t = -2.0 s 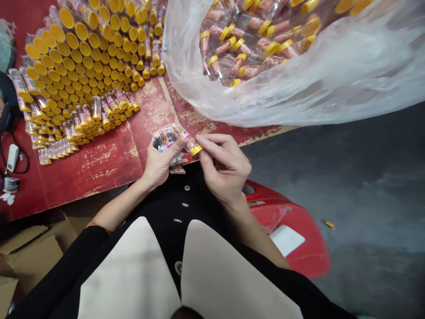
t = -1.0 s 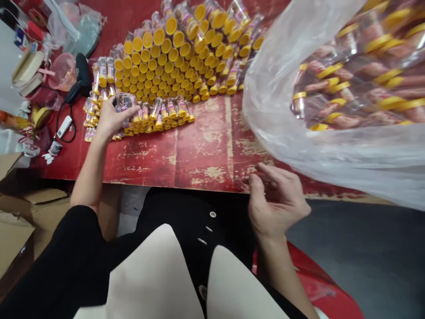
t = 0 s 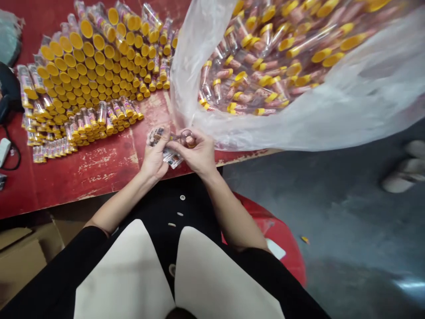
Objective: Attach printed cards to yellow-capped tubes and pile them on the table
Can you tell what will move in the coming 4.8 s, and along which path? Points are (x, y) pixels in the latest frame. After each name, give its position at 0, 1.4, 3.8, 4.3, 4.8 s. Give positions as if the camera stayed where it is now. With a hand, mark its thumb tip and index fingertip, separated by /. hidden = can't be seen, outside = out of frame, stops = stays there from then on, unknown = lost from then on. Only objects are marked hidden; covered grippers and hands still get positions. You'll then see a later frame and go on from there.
bunch of printed cards: (165, 148) (173, 149) hidden hidden (241, 149)
yellow-capped tube: (186, 138) (204, 158) hidden hidden hidden
yellow-capped tube: hidden hidden hidden (235, 140) (271, 147)
left hand: (174, 125)/(167, 132) (182, 129)/(178, 134) unknown
right hand: (167, 143)/(176, 139) (200, 163)/(203, 151) (257, 78)/(248, 74) (210, 140)/(222, 137) (219, 138)/(217, 135)

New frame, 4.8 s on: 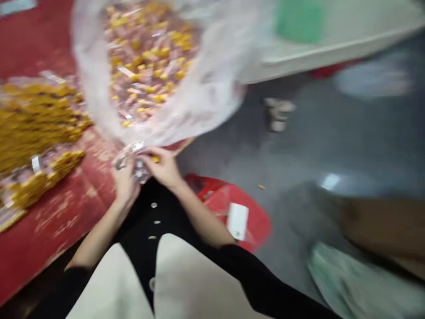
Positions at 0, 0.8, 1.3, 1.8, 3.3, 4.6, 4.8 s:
bunch of printed cards: (133, 167) (102, 186) (112, 194) (105, 193) (91, 196) (90, 196) (87, 195)
yellow-capped tube: (149, 156) (121, 169) (122, 171) (116, 179) (106, 189) stops
left hand: (115, 162)/(109, 163) (97, 164)/(102, 178) (105, 165)/(110, 173) (107, 168)/(111, 175) (84, 178)/(92, 177) (88, 179)/(89, 180) (88, 181)/(87, 178)
right hand: (116, 166)/(116, 164) (121, 155)/(117, 157) (127, 178)/(131, 168) (128, 191)/(116, 179) (117, 192)/(113, 183) (126, 194)/(125, 196) (114, 201)/(116, 182)

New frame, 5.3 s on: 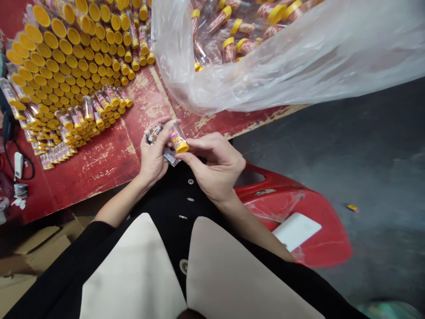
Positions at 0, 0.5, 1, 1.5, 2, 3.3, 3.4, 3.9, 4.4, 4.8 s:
yellow-capped tube: (177, 138) (173, 132) (176, 133) (181, 135) (180, 132) (183, 133) (184, 132) (179, 140) stops
left hand: (174, 121)/(169, 120) (166, 120)/(163, 118) (160, 119)/(159, 123) (182, 126)/(170, 114) (177, 122)/(163, 110) (169, 124)/(165, 123) (171, 125)/(168, 122) (167, 122)/(164, 120) (170, 127)/(168, 116) (167, 126)/(161, 113)
right hand: (181, 153)/(185, 144) (192, 148)/(196, 137) (184, 148)/(183, 130) (188, 142)/(187, 135) (191, 142)/(193, 142) (185, 147)/(193, 121) (186, 146)/(191, 125) (179, 157)/(187, 133) (183, 151)/(184, 134) (182, 152)/(184, 134)

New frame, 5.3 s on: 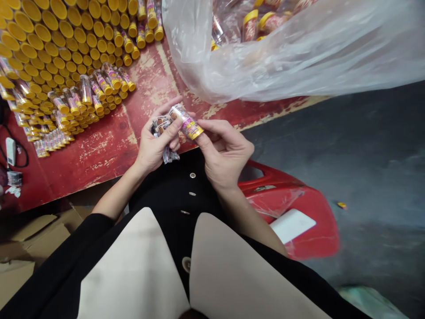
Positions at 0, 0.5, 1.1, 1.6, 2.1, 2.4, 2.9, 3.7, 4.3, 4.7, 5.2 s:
bunch of printed cards: (164, 136) (166, 136) (155, 144) (124, 152) (91, 121) (120, 131) (151, 129) (149, 116) (150, 122) (156, 128) (152, 127)
yellow-capped tube: hidden hidden hidden hidden hidden (161, 101) (183, 106) (178, 105) (182, 102) (174, 111) (178, 114)
left hand: (181, 116)/(172, 98) (186, 121)/(176, 99) (158, 114)/(157, 103) (124, 138)/(121, 130) (95, 111)/(80, 103) (118, 110)/(121, 114) (146, 99)/(146, 116) (136, 83)/(141, 96) (136, 87)/(148, 98) (145, 92)/(153, 103) (172, 106)/(165, 107)
right hand: (198, 136)/(197, 125) (199, 135)/(197, 127) (191, 130)/(196, 120) (119, 79)/(116, 66) (203, 16)/(221, 10) (149, 112)/(155, 104) (158, 108)/(167, 120) (177, 112)/(178, 101) (182, 103)/(182, 96) (180, 121)/(179, 101) (186, 134)/(185, 111)

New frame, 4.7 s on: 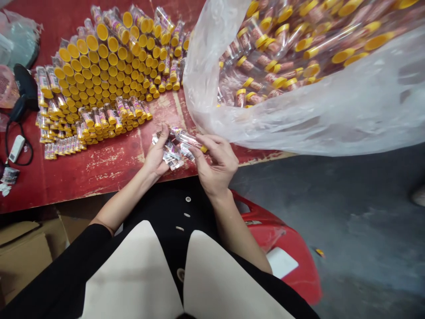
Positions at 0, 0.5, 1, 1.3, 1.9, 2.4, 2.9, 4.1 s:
bunch of printed cards: (170, 152) (170, 150) (176, 157) (176, 158) (74, 125) (119, 153) (74, 122) (167, 169)
yellow-capped tube: (191, 142) (193, 145) (193, 146) (192, 145) (86, 122) hidden hidden hidden
single printed card: hidden hidden hidden hidden (184, 154) (185, 148) (182, 146) (186, 142)
left hand: (167, 122)/(171, 132) (192, 138)/(182, 137) (200, 153)/(187, 130) (198, 154)/(182, 127) (100, 125)/(84, 117) (126, 131)/(126, 128) (92, 115)/(86, 114) (171, 141)/(175, 149)
right hand: (194, 150)/(196, 135) (197, 161)/(199, 144) (202, 156)/(202, 149) (201, 154)/(203, 152) (197, 162)/(200, 151) (189, 152)/(190, 152) (181, 146)/(181, 138) (195, 141)/(193, 145)

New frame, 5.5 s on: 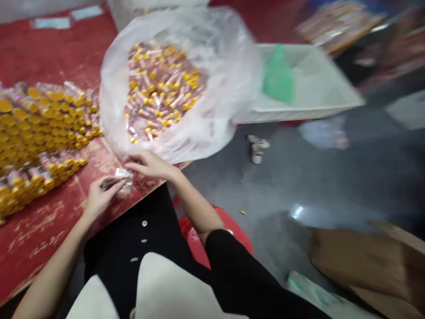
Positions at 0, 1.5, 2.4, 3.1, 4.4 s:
bunch of printed cards: (113, 184) (128, 198) (124, 195) (84, 212) (113, 198)
single printed card: (124, 175) hidden hidden (118, 187) hidden
yellow-capped tube: hidden (155, 170) (137, 186) (56, 171) hidden
left hand: (131, 183)/(126, 180) (130, 176)/(127, 182) (137, 188)/(133, 201) (68, 188)/(78, 189) (124, 183)/(121, 190)
right hand: (128, 160)/(128, 162) (161, 169)/(154, 155) (144, 190)/(141, 184) (67, 173)/(64, 170) (128, 181)/(133, 168)

